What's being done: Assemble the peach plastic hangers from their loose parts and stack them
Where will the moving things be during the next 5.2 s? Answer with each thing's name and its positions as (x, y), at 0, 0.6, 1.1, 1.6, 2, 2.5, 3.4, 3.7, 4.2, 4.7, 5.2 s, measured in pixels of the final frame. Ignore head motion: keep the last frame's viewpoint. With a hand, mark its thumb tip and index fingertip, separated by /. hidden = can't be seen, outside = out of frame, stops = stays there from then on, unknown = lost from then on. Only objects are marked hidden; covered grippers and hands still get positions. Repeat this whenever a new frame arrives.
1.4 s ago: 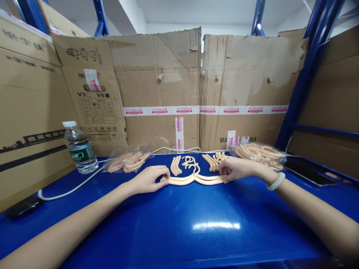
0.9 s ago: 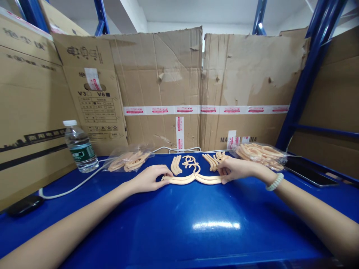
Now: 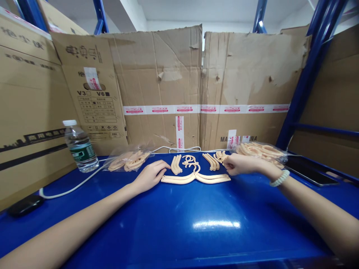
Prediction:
peach hanger arm: (173, 165) (173, 165) (173, 165) (172, 163) (168, 161) (179, 159) (176, 183) (174, 182) (175, 186) (175, 185) (177, 179)
peach hanger hook: (192, 158) (192, 158) (192, 158) (192, 158) (192, 148) (196, 163) (200, 159) (199, 165) (198, 167) (200, 168) (197, 172)
left hand: (165, 169)/(171, 170) (165, 170)/(175, 169) (165, 170)/(176, 169) (165, 170)/(175, 170) (167, 171)/(171, 175) (179, 171)/(182, 173) (189, 187)/(179, 187) (188, 184)/(178, 187) (189, 188)/(178, 193) (191, 190)/(183, 188) (194, 196)/(187, 181)
right hand: (234, 172)/(234, 172) (232, 164)/(231, 168) (206, 163)/(197, 159) (199, 164)/(195, 165) (196, 152)/(196, 152) (202, 166)/(197, 167) (198, 176)/(199, 178) (196, 182)/(197, 182) (194, 186)/(198, 185) (193, 186)/(198, 183) (189, 192)/(191, 189)

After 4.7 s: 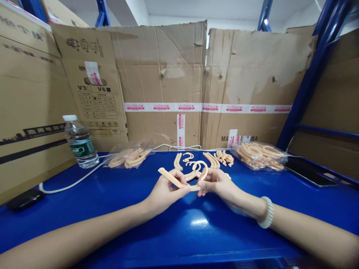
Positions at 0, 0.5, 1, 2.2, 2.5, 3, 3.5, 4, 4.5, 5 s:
peach hanger arm: (177, 182) (179, 177) (174, 173) (172, 176) (172, 176) (173, 178) (176, 176) (175, 176) (168, 160) (180, 182)
peach hanger hook: (203, 166) (199, 170) (191, 167) (187, 168) (183, 172) (182, 177) (183, 178) (185, 171) (190, 148) (195, 164)
peach hanger arm: (210, 160) (210, 160) (210, 158) (201, 163) (199, 165) (199, 167) (203, 171) (203, 169) (208, 165) (209, 181)
left hand: (192, 188)/(184, 186) (195, 194)/(189, 179) (195, 187)/(190, 182) (194, 192)/(191, 186) (195, 193)/(191, 188) (194, 194)/(189, 188) (195, 196)/(196, 182) (195, 195)/(190, 189) (169, 160)/(169, 158) (168, 178)/(166, 177)
right hand: (195, 184)/(199, 182) (191, 190)/(192, 187) (213, 165)/(210, 165) (205, 167)/(204, 161) (201, 178)/(203, 156) (196, 186)/(193, 169) (195, 193)/(194, 183) (193, 189)/(196, 183) (214, 169)/(213, 165) (221, 182)/(220, 180)

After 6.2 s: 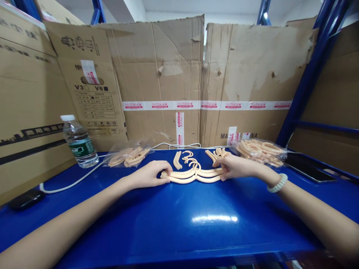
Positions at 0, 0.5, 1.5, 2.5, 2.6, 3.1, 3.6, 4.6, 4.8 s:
peach hanger arm: (175, 160) (175, 160) (175, 160) (175, 160) (175, 160) (174, 160) (171, 160) (164, 147) (175, 151)
peach hanger hook: (188, 153) (188, 153) (188, 153) (188, 153) (188, 153) (188, 153) (188, 153) (190, 146) (202, 146)
left hand: (169, 179)/(170, 177) (172, 181)/(176, 174) (171, 169)/(172, 168) (172, 167)/(177, 163) (172, 168)/(178, 163) (170, 164)/(176, 163) (161, 167)/(173, 165) (163, 156)/(168, 158) (175, 163)/(177, 165)
right hand: (222, 179)/(215, 170) (218, 180)/(216, 173) (219, 162)/(222, 163) (223, 151)/(225, 153) (224, 151)/(225, 151) (228, 150)/(227, 151) (214, 154)/(211, 155) (194, 148)/(193, 147) (205, 148)/(203, 148)

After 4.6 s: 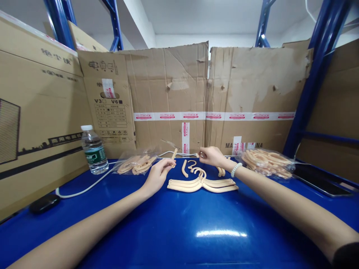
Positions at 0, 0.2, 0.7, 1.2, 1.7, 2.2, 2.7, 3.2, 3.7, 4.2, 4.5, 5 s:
peach hanger arm: (173, 155) (184, 160) (187, 180) (180, 185) (180, 188) (181, 190) (180, 191) (181, 190) (183, 183) (181, 180) stops
peach hanger hook: (196, 155) (209, 156) (207, 170) (201, 164) (201, 171) (202, 172) (204, 172) (205, 173) (202, 177) (202, 173) stops
peach hanger arm: (219, 171) (219, 171) (219, 171) (219, 171) (219, 171) (219, 171) (219, 171) (219, 171) (219, 171) (221, 167) (218, 165) (220, 153)
left hand: (171, 165)/(176, 166) (183, 172)/(185, 173) (198, 194)/(192, 185) (196, 193)/(189, 191) (195, 191)/(187, 193) (196, 194)/(188, 198) (198, 195)/(189, 198) (202, 195)/(190, 197) (204, 202)/(196, 192) (202, 194)/(196, 189) stops
right hand: (200, 157)/(199, 156) (211, 158)/(209, 157) (210, 172)/(204, 170) (203, 182)/(204, 170) (199, 186)/(199, 185) (197, 193)/(201, 188) (198, 191)/(204, 188) (198, 192)/(204, 188) (195, 197)/(199, 191) (217, 166)/(216, 168) (223, 174)/(219, 176) (219, 150)/(220, 149)

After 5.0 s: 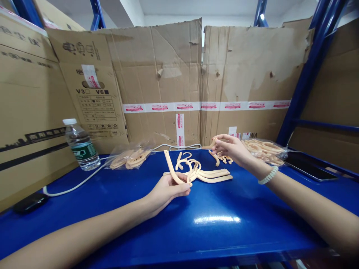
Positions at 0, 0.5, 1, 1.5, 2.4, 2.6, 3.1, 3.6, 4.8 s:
peach hanger arm: (173, 173) (171, 173) (169, 175) (172, 174) (174, 172) (166, 166) (180, 175) (182, 185) (182, 182)
peach hanger hook: (193, 166) (183, 166) (179, 172) (180, 176) (184, 166) (181, 154) (198, 156) (199, 168) (200, 166)
peach hanger arm: (214, 144) (198, 144) (204, 159) (199, 167) (199, 165) (206, 162) (213, 173) (210, 184) (215, 182)
left hand: (194, 185)/(189, 181) (193, 187)/(188, 182) (193, 189)/(186, 183) (194, 194)/(187, 186) (194, 187)/(190, 181) (186, 173)/(179, 171) (173, 173)/(170, 172) (171, 183)/(168, 183) (169, 175)/(168, 177)
right hand: (213, 140)/(214, 140) (202, 158)/(203, 151) (195, 178)/(194, 173) (193, 190)/(192, 182) (190, 186)/(194, 178) (204, 168)/(205, 164) (221, 172)/(220, 171) (222, 184)/(220, 182) (231, 164)/(233, 163)

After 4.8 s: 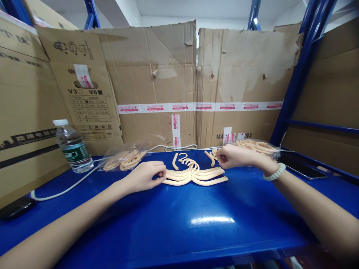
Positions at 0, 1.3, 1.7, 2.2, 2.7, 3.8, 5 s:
left hand: (163, 177)/(162, 178) (172, 185)/(174, 170) (172, 181)/(175, 168) (171, 179)/(173, 168) (171, 178)/(174, 170) (162, 169)/(165, 170) (167, 164)/(175, 165)
right hand: (225, 164)/(227, 164) (219, 185)/(210, 169) (220, 179)/(213, 171) (217, 176)/(211, 169) (217, 174)/(211, 169) (216, 149)/(219, 151) (183, 153)/(183, 153)

